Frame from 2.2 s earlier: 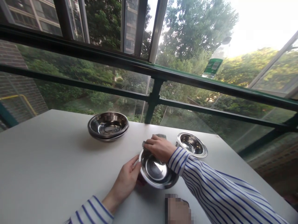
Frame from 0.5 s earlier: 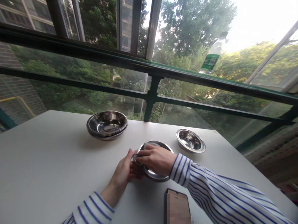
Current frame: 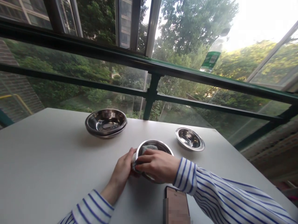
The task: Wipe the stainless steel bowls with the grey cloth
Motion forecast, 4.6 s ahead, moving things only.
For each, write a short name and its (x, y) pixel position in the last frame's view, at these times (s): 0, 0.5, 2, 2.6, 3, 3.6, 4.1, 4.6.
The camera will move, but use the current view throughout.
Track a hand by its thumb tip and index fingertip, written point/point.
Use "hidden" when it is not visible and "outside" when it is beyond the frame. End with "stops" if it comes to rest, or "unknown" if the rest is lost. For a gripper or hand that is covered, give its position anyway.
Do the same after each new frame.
grey cloth: (144, 155) (158, 151) (171, 148) (169, 155) (166, 148) (170, 137) (169, 145) (164, 142)
left hand: (136, 149)/(141, 151) (132, 148)/(134, 146) (169, 132)/(167, 131) (172, 136)/(172, 133) (167, 128)/(166, 129) (153, 125)/(150, 120) (154, 118)/(150, 120) (161, 122)/(159, 122)
right hand: (142, 172)/(135, 171) (163, 163)/(152, 162) (185, 124)/(179, 117) (171, 142)/(173, 119) (172, 137)/(169, 136) (188, 128)/(182, 127) (186, 125)/(180, 126) (172, 139)/(167, 122)

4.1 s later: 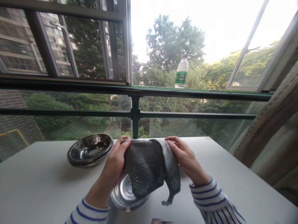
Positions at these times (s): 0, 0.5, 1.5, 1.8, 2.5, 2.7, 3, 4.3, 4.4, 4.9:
stainless steel bowl: (131, 186) (131, 186) (131, 186) (131, 186) (131, 186) (131, 186) (131, 186) (131, 178) (130, 178) (133, 174)
grey cloth: (151, 166) (145, 164) (158, 145) (155, 148) (150, 159) (148, 162) (149, 157) (168, 172) stops
left hand: (132, 140)/(130, 141) (140, 142)/(140, 142) (152, 152)/(148, 147) (146, 147)/(149, 141) (145, 144)/(143, 142) (142, 144)/(142, 145) (142, 146)/(145, 146) (140, 201)/(146, 191) (138, 193)/(143, 184) (131, 170)/(133, 169)
right hand: (167, 141)/(164, 142) (152, 159)/(151, 140) (164, 141)/(164, 140) (160, 145)/(159, 143) (153, 150)/(149, 151) (155, 148)/(148, 148) (153, 150)/(146, 149) unknown

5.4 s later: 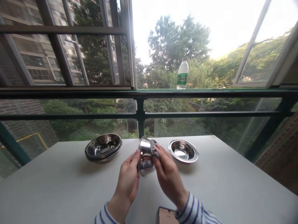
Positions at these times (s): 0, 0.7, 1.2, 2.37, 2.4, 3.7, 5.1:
stainless steel bowl: (147, 156) (146, 150) (147, 152) (146, 156) (145, 156) (144, 154) (141, 150)
grey cloth: (155, 150) (152, 145) (152, 147) (149, 153) (148, 154) (147, 157) (147, 158)
left hand: (142, 150)/(145, 148) (144, 142)/(147, 141) (148, 146)/(151, 143) (148, 147)/(151, 145) (147, 146)/(150, 144) (142, 144)/(145, 144) (137, 142)/(139, 141)
right hand: (155, 159)/(152, 147) (150, 160)/(144, 147) (153, 160)/(146, 147) (151, 166)/(144, 151) (150, 168)/(143, 153) (150, 169)/(142, 156) (152, 168)/(144, 157)

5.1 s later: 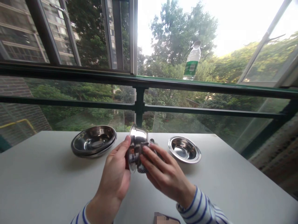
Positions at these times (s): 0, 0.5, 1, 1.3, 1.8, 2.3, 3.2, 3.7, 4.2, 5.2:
stainless steel bowl: (138, 148) (143, 148) (145, 152) (144, 151) (147, 154) (148, 153) (147, 152) (147, 153) (148, 158) (145, 153)
grey cloth: (144, 156) (146, 154) (148, 153) (148, 153) (151, 157) (151, 158) (150, 158) (150, 160) (152, 156) (150, 155)
left hand: (134, 138)/(137, 136) (139, 139)/(142, 139) (143, 143)/(146, 141) (143, 142)/(147, 141) (146, 144)/(150, 143) (148, 145)/(152, 144) (144, 143)/(148, 142) (144, 143)/(148, 145) (147, 145)/(151, 144) (142, 142)/(148, 139)
right hand: (150, 167)/(141, 155) (150, 168)/(141, 156) (154, 162)/(145, 150) (154, 163)/(146, 149) (153, 171)/(143, 159) (155, 168)/(145, 156) (151, 173)/(140, 161) (151, 175)/(141, 165) (154, 167)/(146, 156) (154, 167)/(146, 154)

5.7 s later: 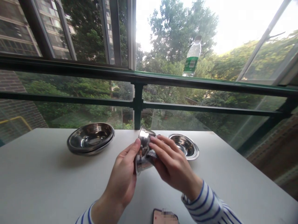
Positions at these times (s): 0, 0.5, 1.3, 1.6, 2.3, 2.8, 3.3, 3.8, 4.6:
grey cloth: (153, 151) (150, 153) (148, 156) (150, 156) (151, 154) (153, 154) (150, 153) (151, 153) (151, 156)
left hand: (142, 140)/(146, 137) (142, 140)/(146, 137) (144, 141)/(149, 139) (144, 142)/(150, 139) (146, 143)/(152, 141) (147, 144)/(153, 142) (147, 143)/(151, 141) (145, 143)/(151, 142) (145, 142)/(151, 141)
right hand: (155, 160)/(147, 147) (153, 164)/(146, 151) (153, 167)/(144, 154) (154, 167)/(146, 153) (155, 162)/(149, 148) (157, 158)/(150, 145) (152, 164)/(147, 149) (154, 164)/(147, 151) (151, 169)/(142, 158)

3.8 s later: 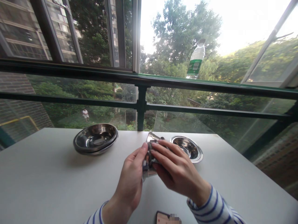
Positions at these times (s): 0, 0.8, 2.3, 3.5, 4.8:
grey cloth: (154, 155) (154, 157) (156, 154) (154, 159) (161, 155)
right hand: (157, 166)/(150, 152) (154, 170)/(145, 159) (158, 163)/(152, 151) (156, 171)/(147, 161) (161, 161)/(154, 150)

